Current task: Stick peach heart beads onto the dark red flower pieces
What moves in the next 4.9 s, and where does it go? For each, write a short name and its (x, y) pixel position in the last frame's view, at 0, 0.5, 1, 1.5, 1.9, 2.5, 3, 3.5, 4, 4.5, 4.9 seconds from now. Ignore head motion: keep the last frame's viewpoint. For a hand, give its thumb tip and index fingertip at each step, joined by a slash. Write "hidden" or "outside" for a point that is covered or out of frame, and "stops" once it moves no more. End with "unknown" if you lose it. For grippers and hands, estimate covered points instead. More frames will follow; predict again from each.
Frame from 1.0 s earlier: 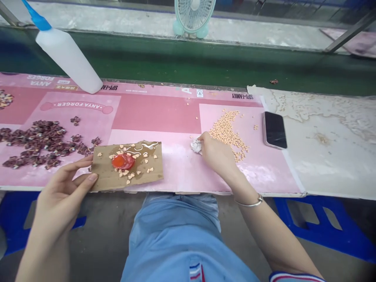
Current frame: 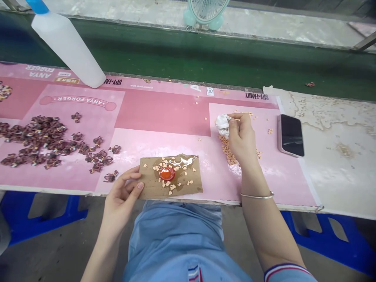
brown cardboard with red glue cap: (170, 176) (171, 175) (170, 176) (167, 174) (167, 175) (167, 173) (171, 176) (178, 165) (180, 164) stops
crumpled white tissue: (223, 125) (210, 143) (208, 142) (203, 151) (221, 138) (206, 149) (236, 135) (279, 95) stops
left hand: (144, 181)/(139, 178) (143, 180)/(139, 177) (142, 181)/(138, 178) (139, 182)/(134, 179) (140, 181)/(134, 180) (141, 181)/(134, 179) (143, 183)/(139, 179) (154, 165)/(152, 162) (157, 169)/(160, 162) (158, 170)/(166, 166) (158, 169)/(166, 164)
right hand: (231, 120)/(226, 119) (215, 150)/(218, 150) (214, 154)/(214, 156) (211, 156)/(212, 157) (223, 142)/(230, 143) (208, 155)/(204, 158) (255, 132)/(249, 133) (290, 84)/(294, 85) (243, 117)/(238, 119) (201, 139)/(202, 146) (204, 138)/(202, 144)

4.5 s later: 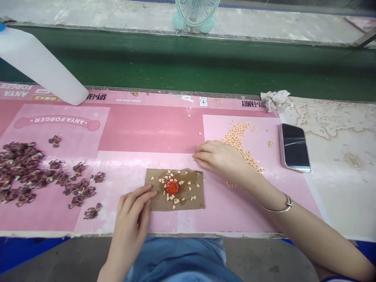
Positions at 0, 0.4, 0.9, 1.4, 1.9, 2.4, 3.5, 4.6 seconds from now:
dark red flower piece: (92, 211) (92, 211) (92, 211) (92, 211) (102, 208) (121, 215) (151, 207) (152, 203)
peach heart bead: hidden (194, 158) (179, 222) (175, 222) (180, 187) (178, 189) (174, 192) (163, 206)
left hand: (147, 201)/(157, 194) (147, 200)/(156, 193) (172, 216)/(178, 226) (169, 219)/(175, 227) (93, 217)/(105, 202) (117, 220)/(122, 217) (152, 216)/(153, 214) (157, 216)/(161, 218)
right hand: (196, 157)/(197, 163) (198, 157)/(197, 162) (185, 216)/(177, 226) (177, 217)/(175, 228) (186, 185)/(182, 191) (184, 186)/(180, 192) (180, 196)/(174, 196) (168, 213)/(161, 208)

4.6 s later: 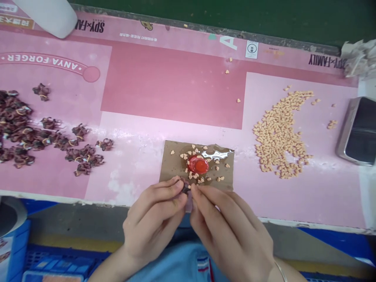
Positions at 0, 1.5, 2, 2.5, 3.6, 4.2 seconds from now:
dark red flower piece: (186, 189) outside stops
dark red flower piece: (83, 169) (83, 169) hidden hidden (181, 180) (190, 198)
peach heart bead: hidden hidden (262, 167) (231, 199) (229, 154) (228, 154)
right hand: (197, 197)/(188, 189) (269, 173)/(271, 172) (269, 166)/(265, 169) (239, 190)/(241, 201) (236, 153)/(231, 160) (236, 155)/(231, 161)

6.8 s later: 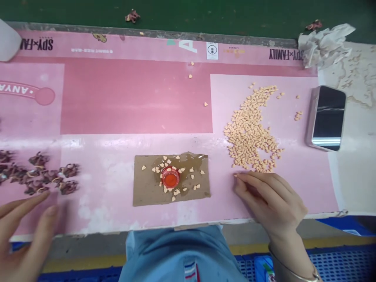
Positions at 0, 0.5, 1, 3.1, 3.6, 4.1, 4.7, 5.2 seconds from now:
dark red flower piece: (68, 187) (82, 186) (114, 211) (174, 225) (160, 139) (139, 1) stops
peach heart bead: (236, 175) (203, 161) (203, 164) (176, 236) hidden hidden hidden hidden
right hand: (238, 175)/(236, 181) (207, 158)/(204, 166) (209, 163)/(204, 172) (185, 227)/(166, 229) (257, 182)/(244, 178) (248, 167)/(236, 168) (192, 229)/(182, 251) (186, 211)/(178, 225)

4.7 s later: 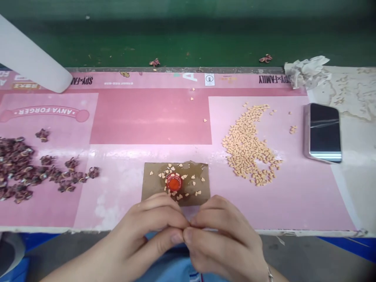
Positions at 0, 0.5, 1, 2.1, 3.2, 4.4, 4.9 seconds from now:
dark red flower piece: (93, 172) (93, 172) (95, 171) (160, 226) (147, 99) (164, 68) (164, 68)
dark red flower piece: (79, 177) (79, 177) (79, 177) (79, 177) (79, 177) (79, 177) (101, 188)
peach heart bead: hidden (178, 217) (202, 171) (176, 225) hidden hidden hidden
left hand: (187, 227)/(191, 246) (168, 216)/(179, 216) (97, 188)/(93, 166) (159, 220)/(177, 216) (143, 88)/(138, 91) unknown
right hand: (190, 224)/(180, 237) (186, 211)/(178, 223) (208, 170)/(204, 174) (182, 210)/(179, 230) (261, 174)/(254, 170) (212, 172)/(208, 178) (208, 168)/(204, 174)

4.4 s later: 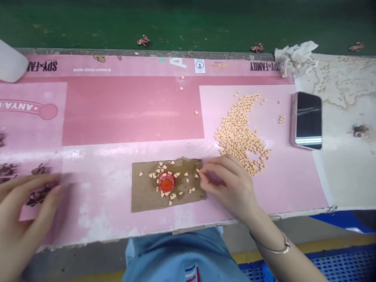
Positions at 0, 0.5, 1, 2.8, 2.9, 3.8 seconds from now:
dark red flower piece: (40, 195) (74, 203) (108, 210) (171, 227) (167, 221) (144, 181)
peach heart bead: (198, 170) (196, 166) (198, 169) (177, 229) (177, 230) (149, 178)
right hand: (206, 168)/(202, 175) (202, 164)/(199, 170) (203, 166)/(201, 173) (185, 217)/(182, 236) (187, 217)/(182, 237) (244, 195)/(245, 178)

